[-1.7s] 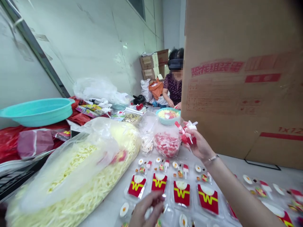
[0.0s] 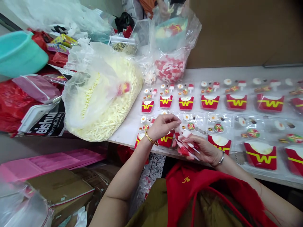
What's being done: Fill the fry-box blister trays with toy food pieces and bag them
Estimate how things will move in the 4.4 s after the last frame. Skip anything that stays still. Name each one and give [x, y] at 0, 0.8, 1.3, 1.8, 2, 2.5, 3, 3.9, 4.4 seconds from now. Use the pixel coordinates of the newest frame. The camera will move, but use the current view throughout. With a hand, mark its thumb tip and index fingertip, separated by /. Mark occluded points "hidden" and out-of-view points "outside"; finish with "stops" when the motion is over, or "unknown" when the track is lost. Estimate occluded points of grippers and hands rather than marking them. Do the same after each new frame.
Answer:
handful of red-and-white toy popsicles: [186, 144] [198, 141] [212, 144] [227, 148] [229, 150] [241, 155] [269, 158] outside outside
red-and-white toy popsicle: [178, 129] [175, 115] stops
red-and-white toy popsicle: hidden hidden [199, 128] [198, 118] stops
red-and-white toy popsicle: hidden hidden hidden hidden hidden [233, 126] [231, 118] hidden hidden
red-and-white toy popsicle: hidden hidden hidden hidden hidden hidden hidden [298, 116] outside
left hand: [182, 122]/[181, 126] [176, 123]/[179, 123] [202, 124]/[201, 126] [204, 127]/[203, 125] [205, 130]/[203, 128] [248, 129]/[239, 127] [239, 127]/[236, 128] [289, 116]/[284, 113] [293, 122]/[299, 109]
right hand: [184, 141]/[180, 143] [198, 136]/[191, 132] [211, 136]/[200, 132] [235, 132]/[218, 132] [238, 130]/[217, 133] [255, 134]/[230, 139] [294, 142]/[263, 137] outside outside

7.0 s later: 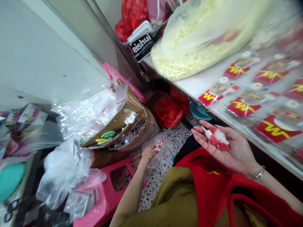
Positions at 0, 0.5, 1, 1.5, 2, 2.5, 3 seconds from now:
handful of red-and-white toy popsicles: [217, 138] [264, 141] outside hidden hidden hidden hidden
left hand: [157, 149]/[155, 147] [251, 141]/[263, 140] unknown
right hand: [215, 130]/[202, 122] [269, 130]/[252, 116] unknown

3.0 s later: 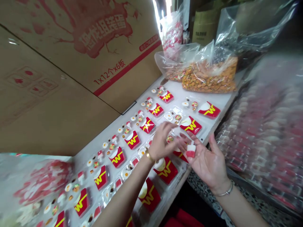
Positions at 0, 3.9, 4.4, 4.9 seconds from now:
left hand: [183, 141]/[180, 128] [191, 93]/[191, 92] [196, 93]/[196, 88] outside

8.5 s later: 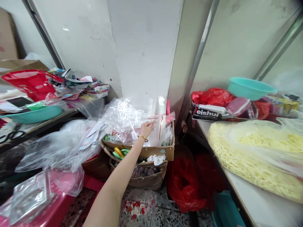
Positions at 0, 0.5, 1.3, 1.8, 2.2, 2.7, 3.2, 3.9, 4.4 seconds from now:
stack of clear plastic bags: [154, 125] [157, 127] outside outside outside outside outside outside outside
red-and-white bag binding strip: hidden hidden outside outside outside [270, 221] [163, 202] hidden hidden
left hand: [155, 124]/[153, 128] [164, 136]/[162, 136] outside outside outside [252, 218]/[254, 218] [163, 213]/[162, 208] outside/[251, 214] unknown

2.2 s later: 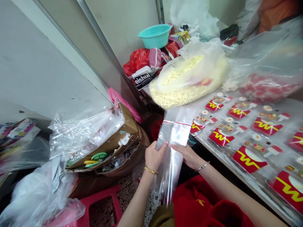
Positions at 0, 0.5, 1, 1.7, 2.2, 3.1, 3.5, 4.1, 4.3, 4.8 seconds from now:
stack of clear plastic bags: [171, 150] [188, 159] [188, 164] [176, 161] [185, 161] [165, 149] [156, 148] [151, 118] [162, 106] [201, 116]
red-and-white bag binding strip: [177, 123] [168, 125] [141, 162] hidden hidden hidden hidden hidden hidden hidden
fry-box blister tray: [199, 124] [199, 124] [199, 124] [199, 124] [199, 124] [199, 124] [196, 123] [198, 129] [209, 139] [279, 160]
left hand: [167, 145]/[162, 151] [162, 131]/[163, 130] [144, 167]/[142, 165] [157, 138]/[161, 129] unknown
right hand: [173, 145]/[169, 141] [182, 149]/[180, 148] [186, 156]/[186, 159] [182, 167]/[179, 168] [188, 162]/[184, 160] [188, 144]/[186, 133] [202, 134]/[189, 115] [206, 141]/[192, 121] [217, 155]/[203, 126] [271, 170]/[277, 141]

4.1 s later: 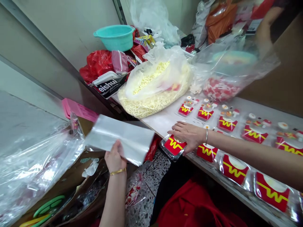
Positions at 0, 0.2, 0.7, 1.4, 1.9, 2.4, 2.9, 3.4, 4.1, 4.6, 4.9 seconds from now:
stack of clear plastic bags: [121, 139] [133, 123] [176, 127] [177, 123] [183, 119] [188, 126] stops
fry-box blister tray: [175, 143] [187, 157] [244, 163] [232, 149] [225, 149] [235, 168] [233, 168] [231, 169] [227, 157] [234, 150] [229, 149]
left hand: [120, 140]/[116, 139] [133, 125]/[131, 125] [169, 126]/[164, 130] [191, 128]/[189, 130] [200, 133]/[200, 133] [224, 161]/[228, 151] [218, 163]/[229, 149] [218, 153]/[226, 146] [209, 157]/[206, 160] [228, 152]/[230, 141] [223, 152]/[230, 143]
right hand: [184, 155]/[168, 134] [197, 174]/[179, 142] [241, 175]/[239, 144] [228, 159]/[230, 133] [224, 162]/[223, 130] [234, 180]/[232, 150] [230, 180]/[231, 150] [226, 180]/[227, 150] [220, 162]/[227, 142] [231, 160]/[236, 139] [232, 156]/[233, 144]

